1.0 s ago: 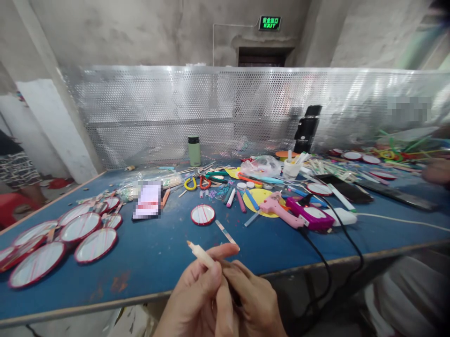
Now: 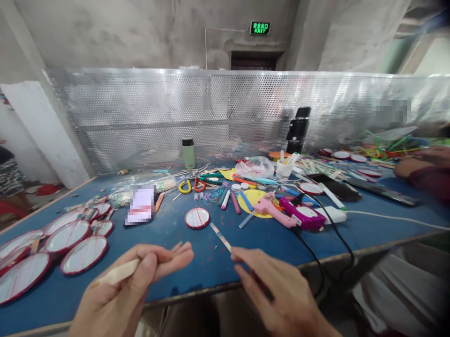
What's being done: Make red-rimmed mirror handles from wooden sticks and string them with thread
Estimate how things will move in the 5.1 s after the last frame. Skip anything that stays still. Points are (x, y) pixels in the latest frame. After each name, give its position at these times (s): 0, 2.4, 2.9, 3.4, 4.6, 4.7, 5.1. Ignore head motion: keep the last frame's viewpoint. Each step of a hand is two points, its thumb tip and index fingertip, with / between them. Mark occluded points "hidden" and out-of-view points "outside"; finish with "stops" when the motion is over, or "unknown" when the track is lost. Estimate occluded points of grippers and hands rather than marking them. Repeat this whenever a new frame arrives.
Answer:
orange highlighter pen: (160, 201) (160, 201) (160, 201) (160, 201) (209, 182) (218, 187) (245, 227)
right hand: (239, 271)/(229, 254) (249, 194)/(244, 180) (248, 190)/(243, 194) (175, 190)/(177, 193) (208, 181)/(213, 183) (218, 188)/(219, 188) (240, 232)/(230, 223)

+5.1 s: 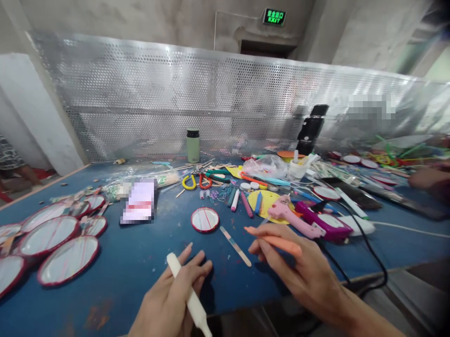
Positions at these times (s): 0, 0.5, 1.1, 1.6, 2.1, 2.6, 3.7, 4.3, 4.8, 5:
cream marker pen: (188, 294) (189, 294) (222, 309) (232, 310) (231, 311) (231, 311) (232, 305) stops
orange highlighter pen: (274, 242) (266, 271) (273, 237) (265, 239) (265, 245) (266, 244) (243, 222) stops
left hand: (199, 277)/(212, 268) (198, 278)/(209, 264) (233, 294)/(242, 275) (235, 292)/(245, 270) (229, 294)/(246, 271) (227, 295)/(245, 270) (236, 291)/(244, 268) stops
right hand: (263, 245)/(251, 233) (259, 276)/(245, 261) (262, 232)/(259, 239) (254, 237)/(253, 248) (253, 242)/(251, 256) (254, 241)/(251, 255) (235, 221)/(232, 233) stops

